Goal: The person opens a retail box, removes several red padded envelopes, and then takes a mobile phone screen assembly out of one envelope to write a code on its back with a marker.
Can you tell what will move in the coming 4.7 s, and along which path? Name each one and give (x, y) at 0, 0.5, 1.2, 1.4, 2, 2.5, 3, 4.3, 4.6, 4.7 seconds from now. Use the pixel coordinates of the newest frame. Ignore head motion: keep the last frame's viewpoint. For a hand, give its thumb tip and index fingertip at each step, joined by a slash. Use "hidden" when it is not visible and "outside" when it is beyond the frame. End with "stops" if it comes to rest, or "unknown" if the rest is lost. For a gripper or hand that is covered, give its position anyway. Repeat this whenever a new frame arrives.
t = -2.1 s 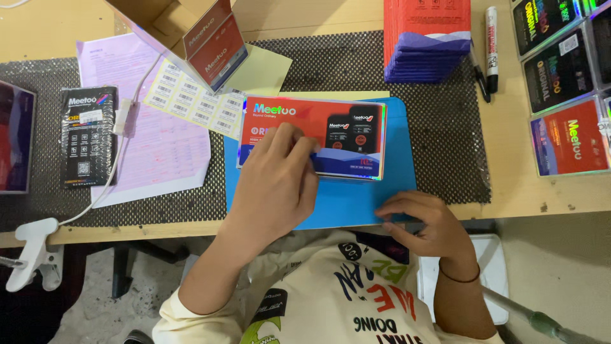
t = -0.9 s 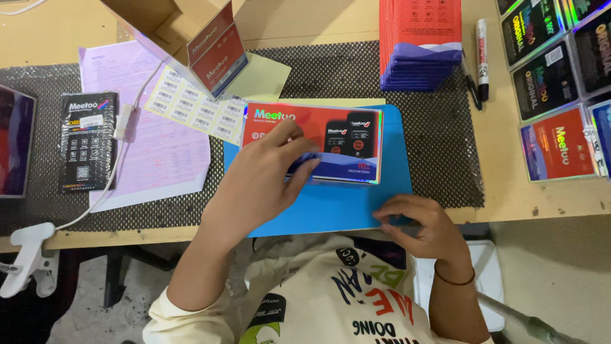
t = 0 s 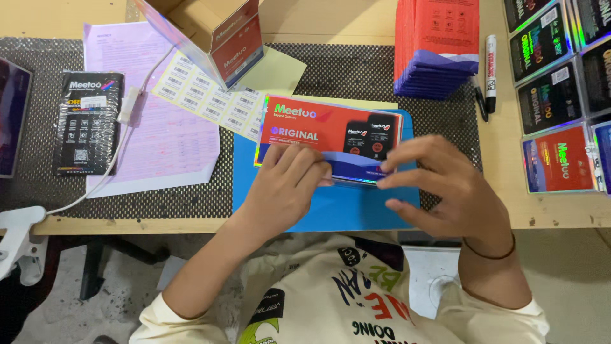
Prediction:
left hand: (329, 176)/(326, 174) (334, 211)/(319, 206) (326, 207)/(314, 213) (325, 205)/(316, 212) (325, 192)/(330, 196) (315, 197)/(303, 214) (321, 176)/(304, 196) (303, 205)/(327, 190) (305, 203)/(330, 184) (305, 202)/(331, 181)
right hand: (386, 207)/(382, 190) (342, 194)/(336, 120) (350, 185)/(334, 118) (345, 188)/(337, 127) (340, 191)/(357, 141) (377, 115)/(375, 48) (439, 111)/(454, 112) (406, 140)/(399, 146) (399, 136)/(385, 160) (399, 142)/(382, 170)

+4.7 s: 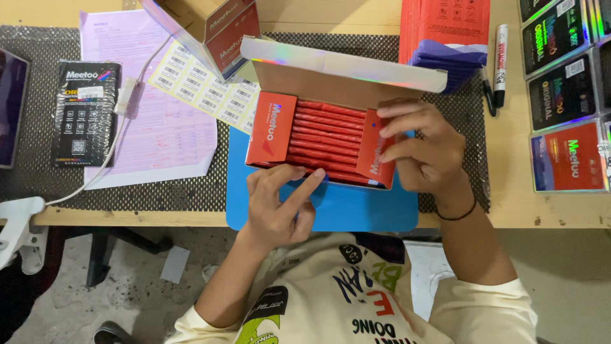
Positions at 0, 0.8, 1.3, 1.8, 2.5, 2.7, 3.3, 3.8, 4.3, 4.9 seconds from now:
red and blue holographic Meetoo retail box: (327, 137) (321, 144) (321, 143) (320, 142) (321, 144) (322, 144) (325, 145) (314, 136) (322, 135) (324, 139)
left hand: (300, 199)/(326, 179) (304, 201)/(315, 187) (305, 199)/(318, 179) (306, 199)/(320, 178) (306, 197)/(317, 180) (304, 198)/(317, 184) (297, 203)/(316, 174) (262, 157)/(226, 124) (249, 153)/(246, 145) (250, 158)/(251, 149)
right hand: (398, 140)/(380, 167) (338, 188)/(322, 193) (328, 186)/(323, 182) (322, 187)/(329, 184) (327, 183)/(328, 182) (321, 188)/(329, 187) (326, 187)/(334, 165) (342, 139)/(366, 78) (410, 157)/(400, 78) (390, 173)/(379, 120)

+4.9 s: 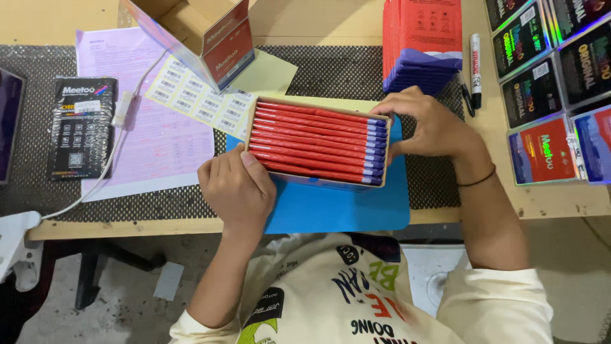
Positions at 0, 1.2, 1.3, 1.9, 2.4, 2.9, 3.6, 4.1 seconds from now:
red and blue holographic Meetoo retail box: (318, 141) (357, 81) (347, 85) (321, 98) (311, 88) (309, 89) (314, 85) (317, 90)
bunch of red padded envelopes: (315, 158) hidden hidden hidden hidden hidden hidden (364, 140)
left hand: (248, 161)/(249, 154) (350, 224)/(280, 158) (381, 229)/(294, 160) (362, 188)/(289, 158) (350, 184)/(266, 150) (345, 180)/(261, 144) (366, 183)/(281, 150) (312, 166)/(241, 133)
right hand: (381, 171)/(368, 122) (431, 85)/(405, 63) (412, 99)/(381, 75) (387, 104)/(338, 84) (369, 114)/(318, 112) (367, 116)/(330, 105) (362, 117)/(342, 126) (361, 110)/(320, 105)

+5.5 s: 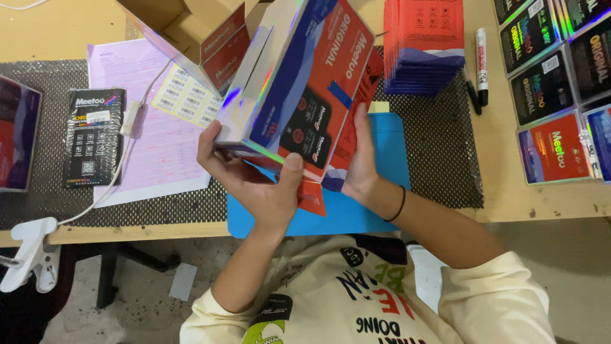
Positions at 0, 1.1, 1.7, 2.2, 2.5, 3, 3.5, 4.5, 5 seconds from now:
red and blue holographic Meetoo retail box: (298, 91) (143, 151) (134, 165) (206, 161) (140, 159) (122, 166) (127, 166) (160, 163) (165, 164)
bunch of red padded envelopes: (351, 129) (330, 58) (313, 35) (317, 86) stops
smaller bunch of red padded envelopes: hidden (192, 124) (194, 130) (224, 103) (247, 83) (321, 13) (324, 25) stops
red padded envelope: hidden hidden hidden hidden hidden hidden (273, 42) (259, 36) (269, 35)
left hand: (294, 162)/(218, 134) (194, 217)/(223, 213) (198, 210)/(211, 211) (244, 230)/(247, 233) (235, 257)/(199, 275) (219, 276)/(198, 226) (207, 275)/(212, 212) (212, 256)/(230, 215) (200, 253)/(223, 210)
right hand: (362, 112)/(323, 99) (339, 51)/(322, 50) (318, 21)/(325, 31) (253, 151)/(253, 95) (288, 118)/(292, 66) (334, 18)/outside (278, 116)/(264, 74) (261, 98)/(252, 95) (277, 79)/(272, 75)

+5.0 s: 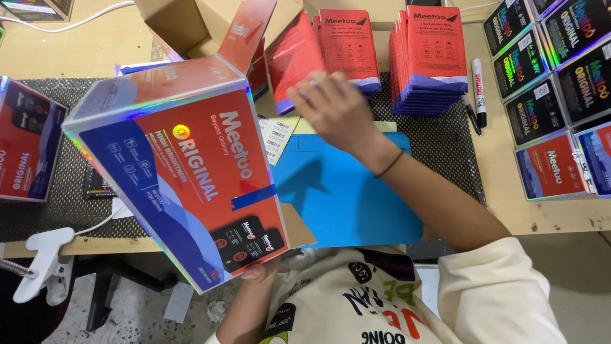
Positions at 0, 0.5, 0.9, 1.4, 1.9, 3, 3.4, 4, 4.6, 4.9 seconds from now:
red and blue holographic Meetoo retail box: (186, 177) (197, 177) (202, 178) (191, 176) (250, 141) outside outside hidden hidden hidden
red and blue Meetoo cardboard box: (205, 38) (205, 38) (205, 38) (205, 38) (205, 38) (197, 20) (215, 7) (234, 44) stops
red padded envelope: (296, 62) (347, 48) (344, 49) (339, 47) (347, 44) (347, 44) (347, 44) (347, 44) (347, 44) (365, 88)
yellow barcode sticker sheet: (277, 136) (277, 136) (277, 136) (277, 136) (277, 136) (277, 136) (277, 136) (242, 103) (254, 112) (256, 114)
left hand: (215, 266)/(239, 223) (219, 266)/(245, 220) (242, 274)/(247, 220) (225, 274)/(244, 219) (258, 268)/(258, 253) (267, 60)/(250, 63) (288, 23)/(271, 25) (282, 112)/(268, 99) (305, 133)/(283, 114) (297, 94)/(300, 95)
right hand: (301, 100)/(296, 97) (368, 88)/(356, 83) (316, 61)/(355, 18) (308, 62)/(348, 18) (331, 220)/(316, 194) outside outside (353, 30)/(357, 33) (365, 105)/(356, 78) (353, 129)/(344, 128)

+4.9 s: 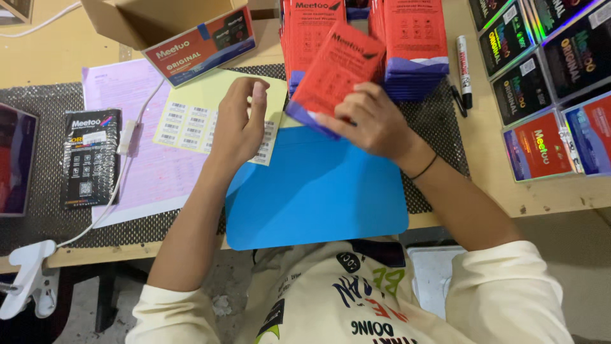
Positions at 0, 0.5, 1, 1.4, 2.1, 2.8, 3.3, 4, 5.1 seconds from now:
red padded envelope: (335, 80) (289, 135) (306, 136) (287, 140) (299, 164) (266, 168) stops
phone screen assembly: hidden hidden hidden hidden hidden (343, 151) (300, 131) (329, 117) (328, 129)
left hand: (264, 91)/(270, 90) (276, 124)/(278, 86) (336, 195)/(288, 100) (318, 158)/(317, 115) (319, 174)/(340, 149) (318, 188)/(302, 143) (301, 162)/(311, 158) (348, 197)/(354, 181) (344, 199)/(344, 190)
right hand: (329, 123)/(319, 122) (336, 183)/(324, 154) (337, 154)/(335, 128) (334, 133)/(331, 130) (338, 167)/(342, 168) (367, 108)/(360, 118) (331, 161)/(330, 166) (362, 156)/(352, 149) (356, 165)/(351, 165)

